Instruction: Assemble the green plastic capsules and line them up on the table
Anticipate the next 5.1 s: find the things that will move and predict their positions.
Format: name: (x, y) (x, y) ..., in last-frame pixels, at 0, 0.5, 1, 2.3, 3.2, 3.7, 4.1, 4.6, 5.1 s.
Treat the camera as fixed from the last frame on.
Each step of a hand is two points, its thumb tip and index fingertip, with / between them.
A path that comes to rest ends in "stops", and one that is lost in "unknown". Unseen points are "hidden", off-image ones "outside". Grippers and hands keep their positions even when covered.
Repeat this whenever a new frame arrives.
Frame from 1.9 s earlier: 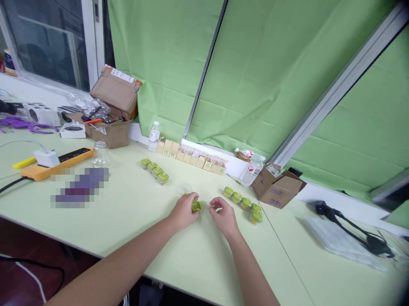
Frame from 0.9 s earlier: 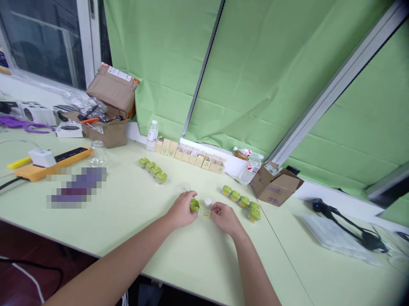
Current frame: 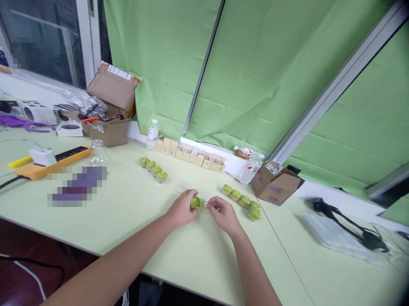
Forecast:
green capsule lid: (196, 202) (199, 209) (200, 210) (198, 208) (205, 203) (205, 203) (204, 204) (203, 207) (202, 208)
left hand: (193, 209)/(199, 195) (197, 214)/(207, 205) (196, 213)/(207, 207) (196, 212)/(206, 205) (201, 209)/(208, 199) (202, 211)/(209, 200) (202, 211)/(208, 200) (205, 214)/(212, 200) (206, 215)/(212, 201)
right hand: (208, 204)/(208, 205) (204, 209)/(201, 210) (204, 211)/(199, 212) (202, 208)/(197, 208) (204, 201)/(204, 201) (203, 204)/(204, 203) (203, 205)/(204, 203) (202, 206)/(203, 205) (201, 206)/(201, 205)

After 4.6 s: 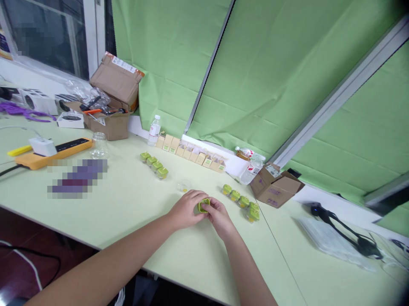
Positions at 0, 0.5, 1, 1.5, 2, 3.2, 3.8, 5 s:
green capsule lid: (203, 206) (202, 207) (202, 205) (198, 202) (198, 201) (196, 204) stops
white plastic insert: hidden hidden hidden (208, 199) (208, 198) (198, 203) stops
left hand: (205, 213)/(212, 199) (205, 214)/(212, 201) (204, 212)/(210, 199) (194, 207)/(205, 195) (194, 207)/(204, 194) (193, 208)/(200, 198) (195, 211)/(200, 197) (201, 211)/(204, 201)
right hand: (202, 205)/(203, 204) (202, 204)/(201, 203) (205, 203)/(203, 204) (211, 203)/(215, 194) (208, 197)/(208, 195) (197, 206)/(197, 201) (197, 207)/(195, 203) (203, 205)/(201, 205)

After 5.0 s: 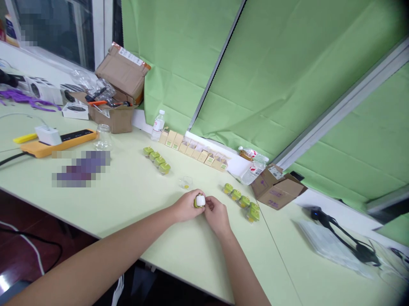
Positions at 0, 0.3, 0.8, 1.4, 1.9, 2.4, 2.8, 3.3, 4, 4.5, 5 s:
green capsule lid: (197, 203) (197, 202) (197, 202) (198, 202) (198, 202) (201, 200) (207, 200) (210, 198) (205, 197) (204, 201) (199, 196)
clear capsule cup: (185, 183) (185, 183) (185, 183) (185, 183) (185, 183) (185, 183) (185, 183) (191, 190) (199, 201) (202, 206) (196, 201)
left hand: (203, 208)/(206, 199) (203, 206)/(206, 198) (205, 208)/(207, 199) (205, 208)/(206, 199) (205, 209)/(207, 200) (209, 207)/(209, 193) (210, 210)/(208, 189) (190, 198)/(196, 184) (202, 209)/(203, 188) (202, 210)/(207, 197) (198, 202)/(198, 194)
right hand: (205, 202)/(203, 202) (206, 198)/(205, 198) (207, 199)/(204, 198) (210, 196)/(206, 195) (207, 197)/(205, 196) (208, 197)/(206, 198) (210, 197)/(211, 196) (217, 196)/(220, 195) (212, 195)/(212, 195) (210, 197)/(207, 195) (207, 200)/(207, 195)

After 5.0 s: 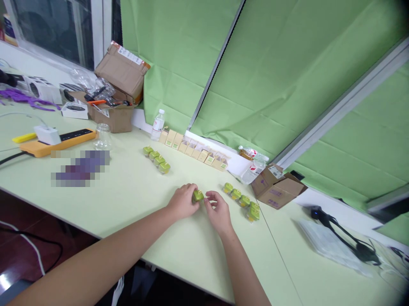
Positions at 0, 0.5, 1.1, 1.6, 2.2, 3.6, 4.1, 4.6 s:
green capsule lid: (198, 196) (187, 185) (175, 175) (170, 174) stops
green capsule lid: (254, 212) (254, 212) (254, 212) (254, 212) (254, 212) hidden (208, 200) (201, 202)
clear capsule cup: (196, 201) (185, 190) (174, 180) (169, 179) stops
clear capsule cup: (252, 218) (252, 218) (252, 218) (252, 218) (252, 218) hidden (206, 205) (200, 208)
left hand: (197, 201)/(198, 193) (196, 195)/(199, 187) (192, 194)/(188, 182) (189, 193)/(187, 183) (187, 193)/(185, 186) (190, 198)/(190, 193) (197, 203)/(202, 193) (201, 209)/(204, 194)
right hand: (207, 199)/(206, 195) (207, 199)/(206, 195) (206, 198)/(206, 195) (206, 198)/(205, 195) (205, 199)/(204, 197) (230, 203)/(239, 202) (214, 198)/(211, 191) (206, 197)/(205, 198)

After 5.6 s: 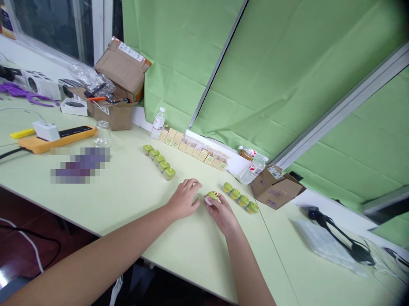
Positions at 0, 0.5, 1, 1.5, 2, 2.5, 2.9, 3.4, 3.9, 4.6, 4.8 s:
green capsule lid: (213, 196) (211, 197) (206, 200) hidden hidden hidden (202, 203) (201, 196) (200, 197) (202, 192) (203, 193)
white plastic insert: (208, 201) (208, 202) (205, 206) (204, 206) (204, 206) (204, 206) (205, 206) (206, 196) (208, 199) (213, 194) (213, 195)
clear capsule cup: (191, 192) (187, 184) stops
left hand: (198, 198)/(202, 188) (201, 202)/(205, 194) (198, 206)/(210, 198) (200, 207)/(215, 202) (199, 207)/(215, 201) (199, 207)/(215, 199) (201, 209)/(214, 198) (201, 203)/(206, 193) (201, 204)/(206, 194) (204, 200)/(202, 188) (205, 200)/(202, 188)
right hand: (209, 197)/(213, 195) (207, 199)/(207, 197) (203, 203)/(203, 199) (202, 204)/(201, 203) (203, 204)/(202, 206) (204, 203)/(203, 205) (205, 202)/(204, 204) (202, 197)/(201, 200) (205, 200)/(206, 205) (211, 198)/(213, 189) (209, 201)/(211, 190)

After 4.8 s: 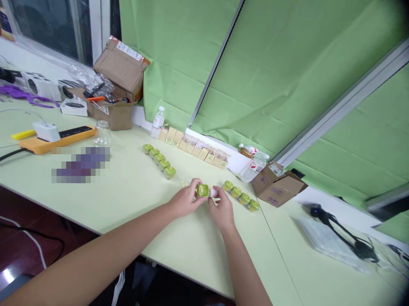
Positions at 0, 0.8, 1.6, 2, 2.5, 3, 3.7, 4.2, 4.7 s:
green capsule lid: (203, 190) (204, 195) (205, 197) (204, 198) (204, 200) (202, 200) (201, 198) (196, 195) (196, 197)
white plastic insert: (213, 193) hidden hidden hidden hidden hidden hidden (205, 200) (205, 200)
left hand: (206, 198)/(202, 186) (202, 203)/(206, 193) (198, 197)/(203, 199) (196, 198)/(202, 199) (196, 199)/(203, 201) (199, 208)/(211, 197) (200, 203)/(205, 194) (197, 201)/(200, 191) (197, 202)/(200, 191)
right hand: (210, 199)/(211, 188) (207, 197)/(204, 195) (206, 197)/(205, 197) (205, 198)/(205, 200) (205, 199)/(204, 200) (204, 201)/(205, 202) (207, 200)/(210, 203) stops

